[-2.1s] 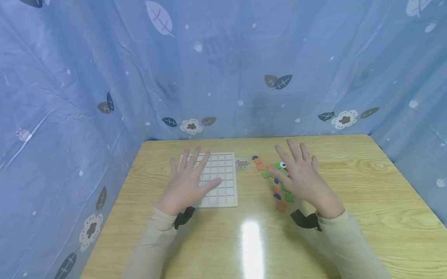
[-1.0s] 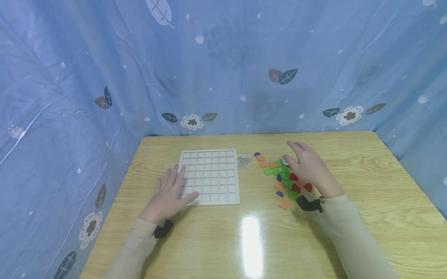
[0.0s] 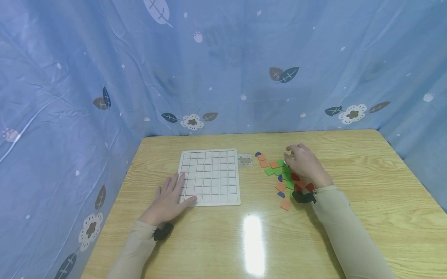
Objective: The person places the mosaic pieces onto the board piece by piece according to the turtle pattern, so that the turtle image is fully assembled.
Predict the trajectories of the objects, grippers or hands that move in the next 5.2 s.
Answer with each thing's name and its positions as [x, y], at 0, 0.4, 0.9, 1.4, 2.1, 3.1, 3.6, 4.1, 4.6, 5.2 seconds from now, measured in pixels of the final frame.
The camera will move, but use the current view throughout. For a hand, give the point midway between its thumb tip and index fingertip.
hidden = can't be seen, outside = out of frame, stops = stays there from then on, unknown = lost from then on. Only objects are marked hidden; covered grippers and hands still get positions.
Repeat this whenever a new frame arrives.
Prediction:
white eye tile: [286, 162] [287, 161] [287, 161] [287, 161] [286, 159] [246, 157] [216, 159] [194, 163] [187, 161] [186, 161]
right hand: [287, 153] [286, 160] [287, 161] [287, 162] [285, 162] [245, 160] [212, 162] [190, 165] [184, 163] [184, 163]

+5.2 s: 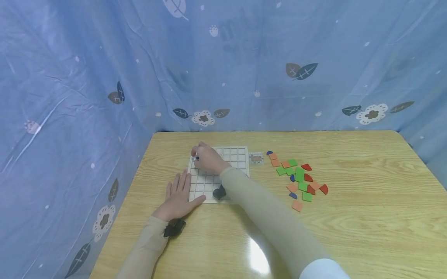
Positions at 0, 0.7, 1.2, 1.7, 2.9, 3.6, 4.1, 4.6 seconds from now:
right hand: [195, 160] [194, 158] [194, 158] [198, 157] [237, 161] [259, 161] [291, 148] [302, 153]

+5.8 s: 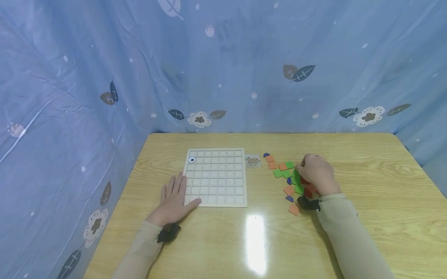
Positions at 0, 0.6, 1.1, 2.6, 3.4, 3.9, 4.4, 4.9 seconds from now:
red quarter-circle tile: hidden hidden hidden [285, 158] [236, 157] [211, 162] [203, 158] [198, 157]
right hand: [303, 169] [304, 168] [305, 169] [282, 161] [235, 162] [210, 166] [201, 162] [198, 160]

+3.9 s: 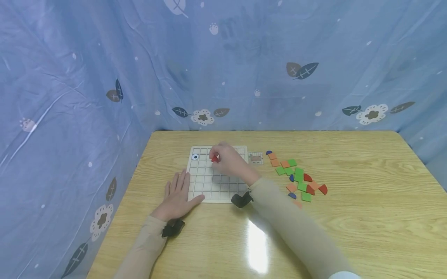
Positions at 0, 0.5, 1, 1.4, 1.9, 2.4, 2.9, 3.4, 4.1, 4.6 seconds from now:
red quarter-circle tile: [214, 159] [206, 156] [201, 154] [201, 155] stops
right hand: [213, 163] [204, 159] [201, 157] [201, 159] [199, 159] [201, 157] [217, 161] [231, 165] [257, 163] [277, 157]

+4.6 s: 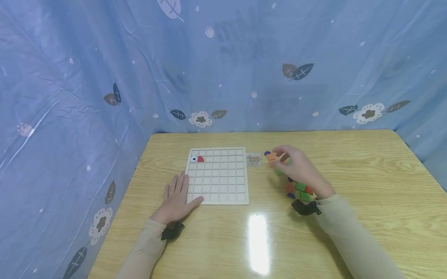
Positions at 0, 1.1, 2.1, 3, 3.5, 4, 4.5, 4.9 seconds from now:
green square tile: [288, 161] [288, 161] [290, 163] [284, 160] [274, 162] [243, 166] [214, 165] [201, 163]
right hand: [275, 158] [291, 160] [289, 165] [283, 161] [272, 163] [241, 168] [212, 168] [199, 165]

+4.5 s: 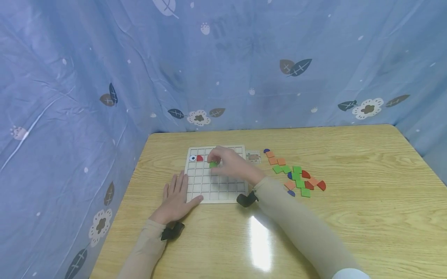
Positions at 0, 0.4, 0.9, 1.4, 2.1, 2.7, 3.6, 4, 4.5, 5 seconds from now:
green square tile: [213, 164] [200, 163] [190, 161] [190, 163] stops
right hand: [211, 167] [198, 165] [188, 163] [188, 166] [189, 167] [191, 168] [204, 174] [218, 173] [234, 175] [254, 168]

